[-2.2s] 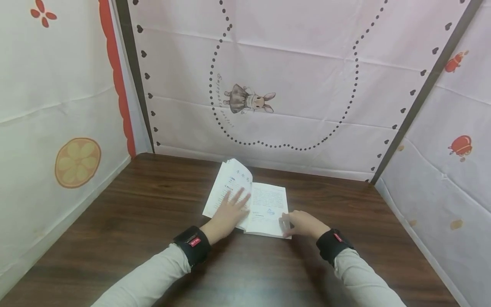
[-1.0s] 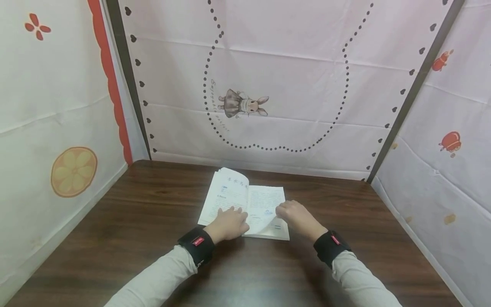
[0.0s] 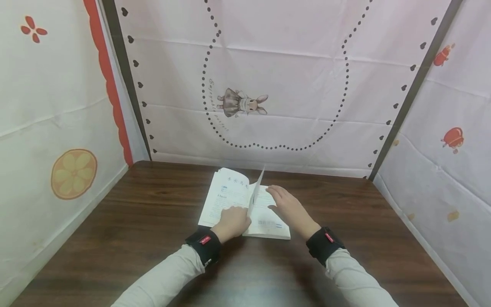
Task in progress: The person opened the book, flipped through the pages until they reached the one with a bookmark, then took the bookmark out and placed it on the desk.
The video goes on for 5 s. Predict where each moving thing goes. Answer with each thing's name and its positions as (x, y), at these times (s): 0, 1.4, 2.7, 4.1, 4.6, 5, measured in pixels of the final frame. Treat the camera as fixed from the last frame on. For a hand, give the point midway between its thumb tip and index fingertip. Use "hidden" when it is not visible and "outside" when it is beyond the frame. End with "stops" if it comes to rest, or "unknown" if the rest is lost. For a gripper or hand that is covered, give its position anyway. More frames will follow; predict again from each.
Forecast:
left hand: (237, 218) (232, 210) (243, 224) (226, 204) (217, 197) (230, 216)
right hand: (258, 199) (269, 230) (266, 205) (268, 231) stops

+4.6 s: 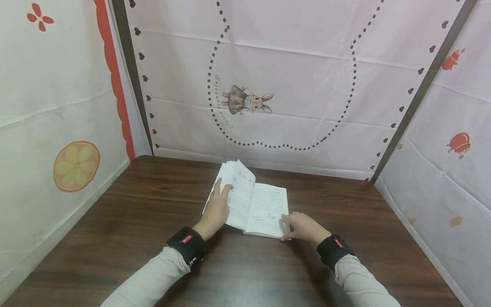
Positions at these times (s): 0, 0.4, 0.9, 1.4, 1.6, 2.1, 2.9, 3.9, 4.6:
left hand: (220, 195) (233, 214) (233, 215) (235, 221) (236, 220) (236, 223) (241, 218) (226, 201) (230, 200)
right hand: (270, 229) (270, 228) (274, 225) (274, 217) (274, 213) (269, 202) (268, 200) (274, 232) (276, 229)

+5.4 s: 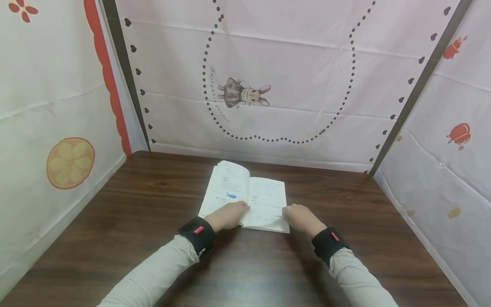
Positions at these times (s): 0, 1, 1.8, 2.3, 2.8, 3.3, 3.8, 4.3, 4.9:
left hand: (237, 211) (246, 212) (238, 203) (232, 198) (219, 185) (236, 213) (237, 209) (240, 212) (245, 217)
right hand: (275, 216) (263, 194) (268, 221) (269, 224) (270, 225) (270, 222) (271, 220) (272, 214) (265, 200)

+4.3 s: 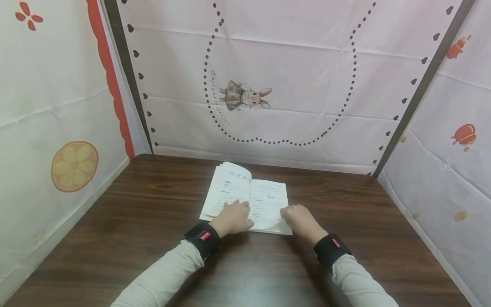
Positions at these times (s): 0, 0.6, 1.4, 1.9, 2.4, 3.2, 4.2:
left hand: (241, 214) (246, 219) (241, 213) (236, 198) (233, 199) (230, 210) (229, 211)
right hand: (273, 216) (266, 202) (269, 211) (270, 224) (270, 224) (263, 211) (249, 196)

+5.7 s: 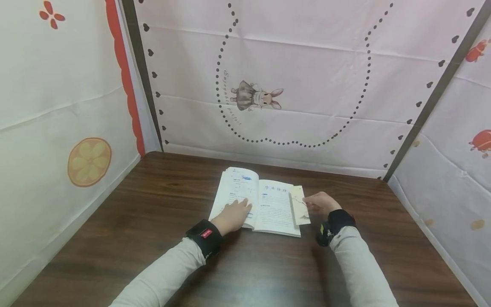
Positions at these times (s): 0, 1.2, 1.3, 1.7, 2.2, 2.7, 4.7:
cream paper bookmark: (300, 206) (334, 224) (335, 224) (334, 224) (335, 217) stops
right hand: (294, 201) (330, 219) (329, 221) (328, 219) (277, 212) (276, 221) (277, 218)

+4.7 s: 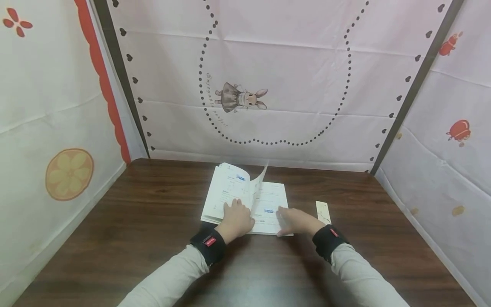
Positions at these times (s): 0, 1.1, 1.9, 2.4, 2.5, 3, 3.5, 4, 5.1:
left hand: (239, 215) (228, 197) (236, 214) (243, 216) (245, 217) (247, 219) (240, 213) (232, 205) (239, 218)
right hand: (267, 218) (269, 221) (268, 216) (272, 219) (270, 217) (260, 203) (254, 196) (273, 223) (277, 223)

